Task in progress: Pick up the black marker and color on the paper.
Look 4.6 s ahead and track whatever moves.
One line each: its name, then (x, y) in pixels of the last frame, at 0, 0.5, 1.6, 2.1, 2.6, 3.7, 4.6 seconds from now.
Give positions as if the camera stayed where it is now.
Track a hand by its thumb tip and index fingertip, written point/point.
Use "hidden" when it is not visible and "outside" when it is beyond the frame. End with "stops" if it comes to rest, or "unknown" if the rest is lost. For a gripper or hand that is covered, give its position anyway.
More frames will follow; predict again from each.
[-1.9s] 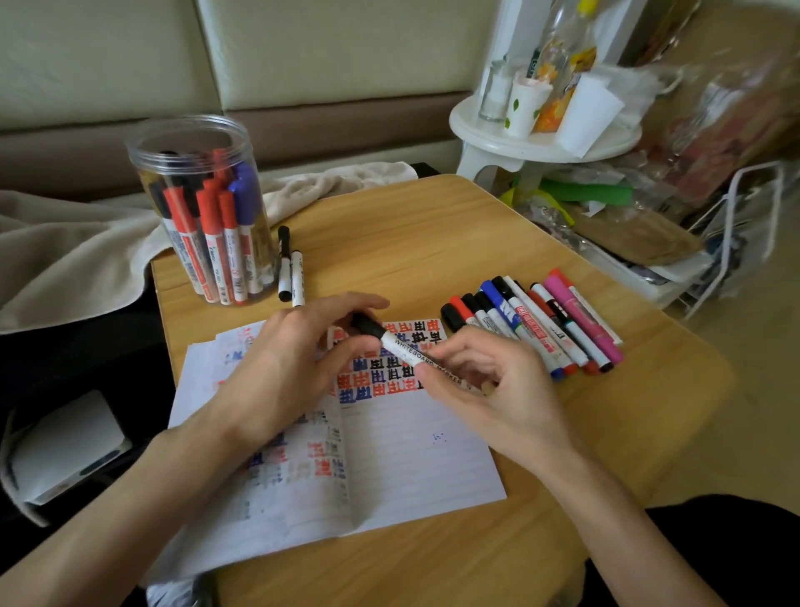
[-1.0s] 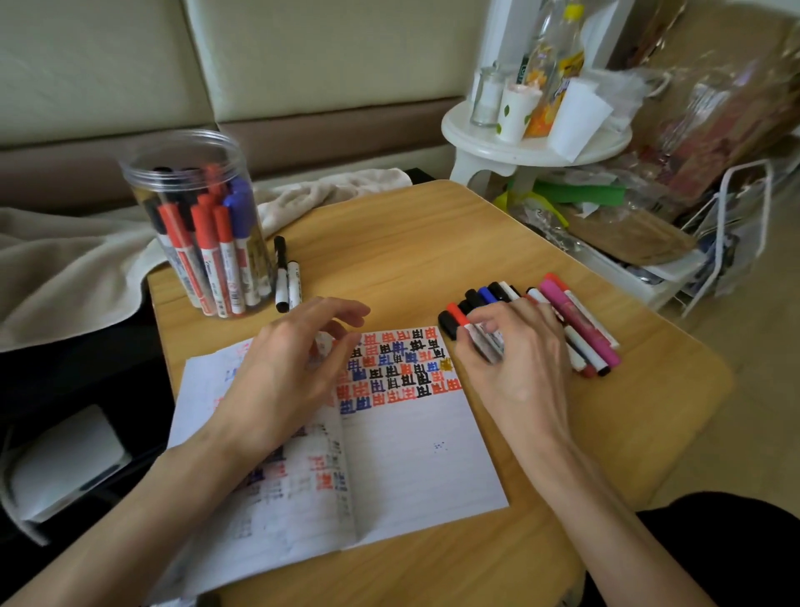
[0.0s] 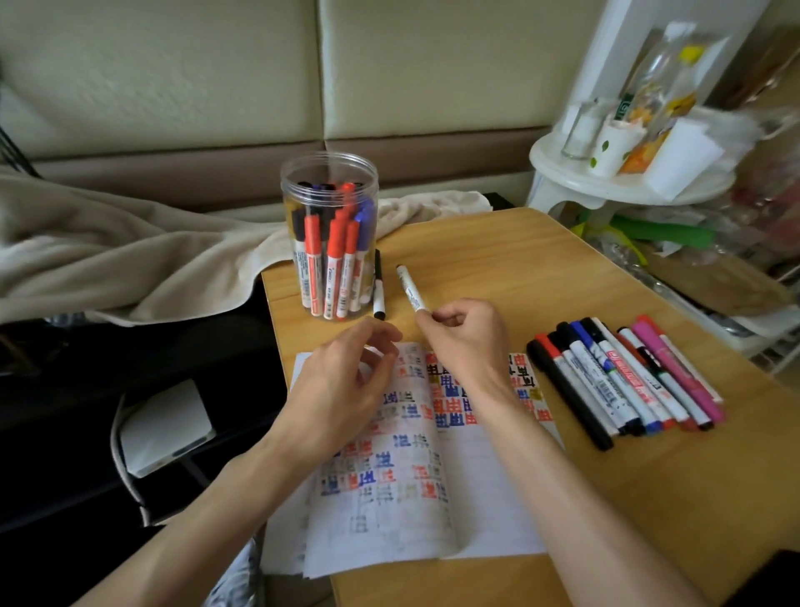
white whiteboard marker: (414, 297) (489, 312) (551, 374) (549, 375) (547, 378) (623, 358) (513, 397)
black whiteboard marker cap: (441, 348) (492, 369) (487, 390) (485, 394) (483, 391) (446, 366) (417, 403)
left hand: (394, 354)/(403, 337) (498, 385)/(495, 358) (477, 392)/(478, 408) (486, 402)/(484, 414) (489, 399)/(469, 406) (439, 367)/(424, 407) (423, 424)/(435, 409)
right hand: (415, 312)/(422, 325) (490, 353)/(489, 348) (519, 376)/(510, 385) (519, 377)/(511, 393) (516, 373)/(503, 383) (590, 361)/(575, 344) (469, 407)/(474, 404)

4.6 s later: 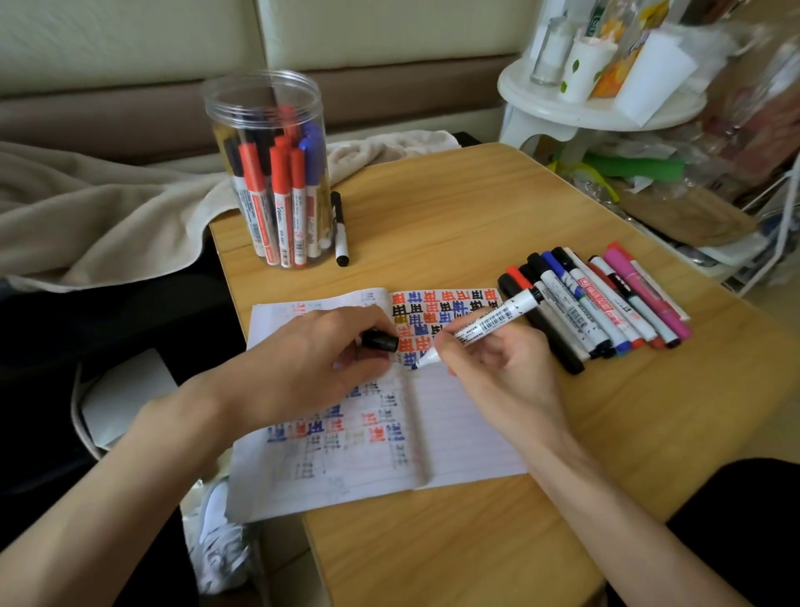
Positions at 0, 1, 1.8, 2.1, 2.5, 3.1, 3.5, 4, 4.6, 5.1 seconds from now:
white whiteboard marker: (481, 328) (475, 334) (472, 338) (487, 330) (477, 332) (473, 333) (478, 334) (477, 337) (481, 336) (511, 317)
black whiteboard marker cap: (380, 340) (380, 341) (383, 350) (382, 350) (382, 350) (382, 350) (382, 349) (383, 350) (384, 347) (399, 331)
left hand: (390, 363)/(402, 347) (389, 365)/(401, 348) (388, 366)/(399, 350) (389, 365)/(398, 351) (389, 365)/(398, 351) (391, 365)/(401, 349) (392, 366)/(402, 350) (392, 365)/(401, 351) (397, 360)/(402, 351) (409, 340)/(414, 336)
right hand: (437, 342)/(442, 338) (433, 350)/(435, 347) (430, 354)/(433, 355) (443, 346)/(446, 346) (434, 347)/(436, 342) (431, 347)/(433, 345) (435, 347)/(436, 343) (436, 351)/(438, 351) (436, 354)/(439, 352) (469, 322)/(471, 316)

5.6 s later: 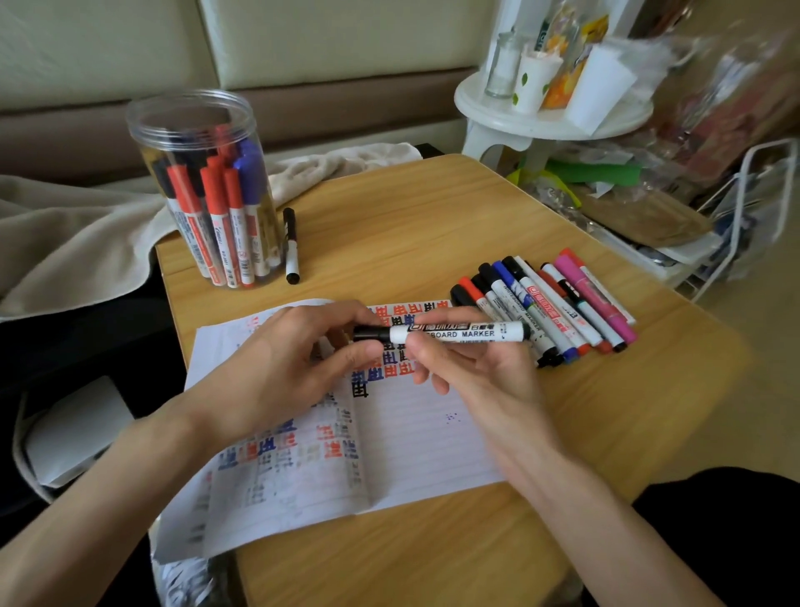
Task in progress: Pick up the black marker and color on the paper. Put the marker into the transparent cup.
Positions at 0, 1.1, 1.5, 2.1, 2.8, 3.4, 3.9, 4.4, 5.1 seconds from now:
white whiteboard marker: (441, 333) (401, 320) (328, 253) (53, 23) (122, 61) (112, 50) (132, 58) (144, 70) (145, 74)
black whiteboard marker cap: (371, 334) (343, 311) (275, 214) outside outside outside outside outside outside
left hand: (380, 347)/(389, 337) (348, 312)/(359, 313) (295, 225)/(304, 234) outside (78, 3)/outside outside (107, 2)/outside (124, 15)/outside (149, 52)/outside
right hand: (412, 344)/(416, 326) (412, 331)/(411, 307) (345, 280)/(343, 255) (177, 183)/(264, 108) (179, 189)/(241, 107) (173, 183)/(239, 106) stops

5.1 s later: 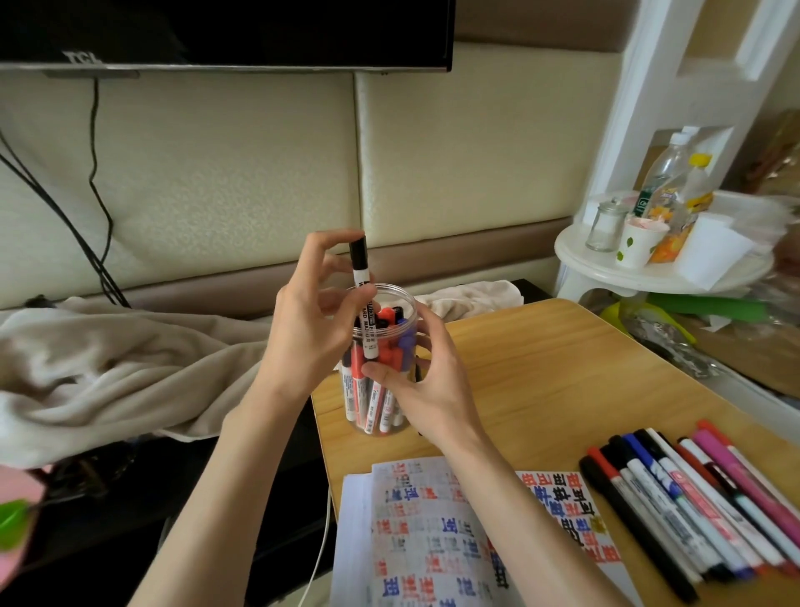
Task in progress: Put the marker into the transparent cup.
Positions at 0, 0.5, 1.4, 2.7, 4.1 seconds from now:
white whiteboard marker: (365, 300) (369, 298) (416, 257) (389, 304) hidden
black whiteboard marker cap: (359, 253) (367, 250) (446, 228) (397, 283) hidden
left hand: (370, 286)/(357, 239) (363, 288)/(368, 234) (403, 392)/(365, 306) (408, 387)/(365, 305) (407, 350)/(346, 298)
right hand: (360, 367)/(404, 301) (371, 295)/(382, 262) (426, 246)/(437, 229) (401, 287)/(403, 264) (405, 402)/(426, 395)

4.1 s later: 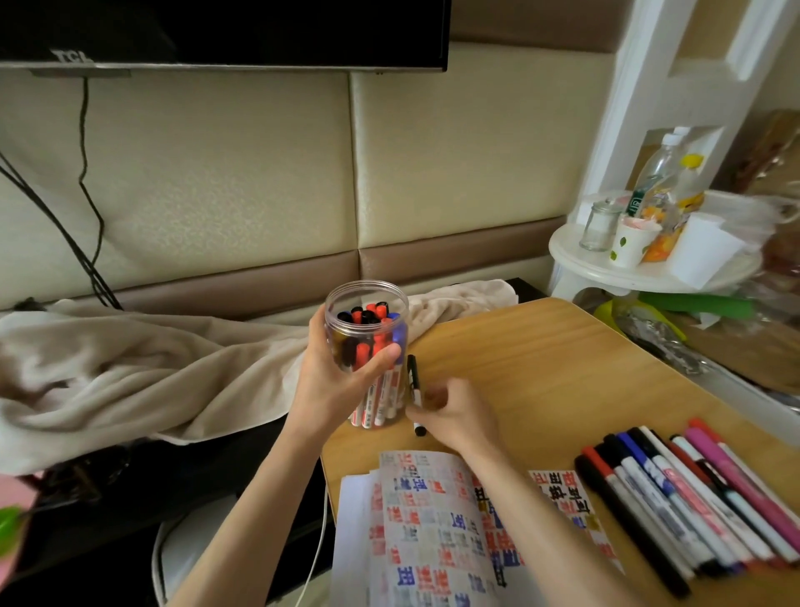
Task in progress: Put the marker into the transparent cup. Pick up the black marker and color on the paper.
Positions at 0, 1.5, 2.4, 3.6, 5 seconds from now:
black and white marker: (415, 394) (633, 557) (673, 565) (600, 568) (597, 572)
black marker cap: (411, 365) (523, 522) (479, 536) (469, 550) (469, 551)
left hand: (405, 353)/(343, 301) (531, 532)/(536, 506) (496, 552)/(497, 544) (486, 567)/(492, 553) (487, 567)/(491, 553)
right hand: (403, 404)/(423, 396) (588, 518)/(573, 516) (616, 528)/(606, 521) (532, 552)/(537, 550) (534, 561)/(541, 559)

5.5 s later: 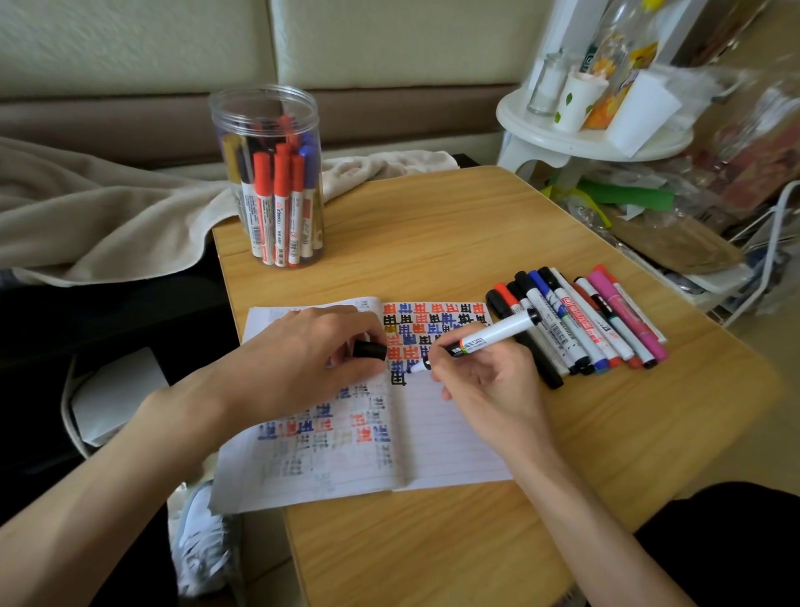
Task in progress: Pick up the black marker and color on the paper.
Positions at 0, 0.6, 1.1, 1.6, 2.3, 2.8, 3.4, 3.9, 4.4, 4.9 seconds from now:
black and white marker: (478, 340) (483, 340) (479, 341) (481, 338) (510, 319) (489, 319) (465, 317) (453, 309) (478, 311) (606, 302)
black marker cap: (370, 350) (370, 351) (369, 350) (369, 351) (400, 335) (400, 323) (394, 314) (386, 301) (438, 272) (585, 275)
left hand: (386, 364)/(389, 352) (386, 362)/(389, 352) (384, 364)/(390, 350) (384, 366)/(389, 351) (415, 350)/(420, 331) (420, 336)/(413, 321) (411, 323)/(410, 308) (399, 302)/(399, 295) (437, 296)/(438, 225) (477, 298)/(479, 270)
right hand: (431, 353)/(434, 350) (438, 352)/(440, 348) (436, 359)/(437, 354) (434, 355)/(440, 353) (468, 321)/(467, 319) (455, 327)/(453, 312) (488, 297)/(449, 304) (466, 315)/(456, 297) (481, 325)/(487, 320) (617, 303)/(617, 310)

